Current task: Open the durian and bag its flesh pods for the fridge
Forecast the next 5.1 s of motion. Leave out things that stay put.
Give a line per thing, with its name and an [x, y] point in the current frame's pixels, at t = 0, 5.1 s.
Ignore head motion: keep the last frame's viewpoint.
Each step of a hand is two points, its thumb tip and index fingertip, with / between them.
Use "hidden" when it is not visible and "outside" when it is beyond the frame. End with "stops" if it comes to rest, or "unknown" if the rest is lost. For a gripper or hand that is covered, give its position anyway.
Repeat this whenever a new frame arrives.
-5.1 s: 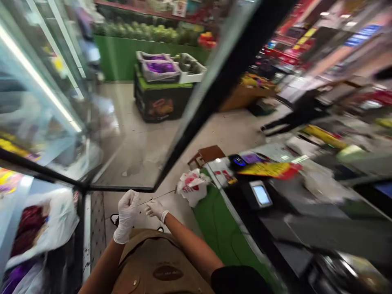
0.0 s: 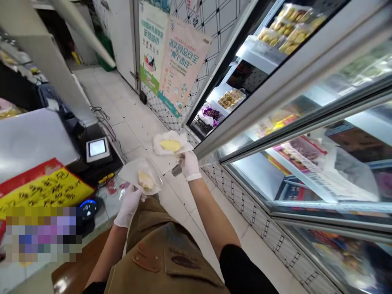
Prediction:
left hand: [144, 192]/[141, 190] [226, 225]/[221, 222]
right hand: [180, 153]/[182, 151] [206, 147]/[200, 144]

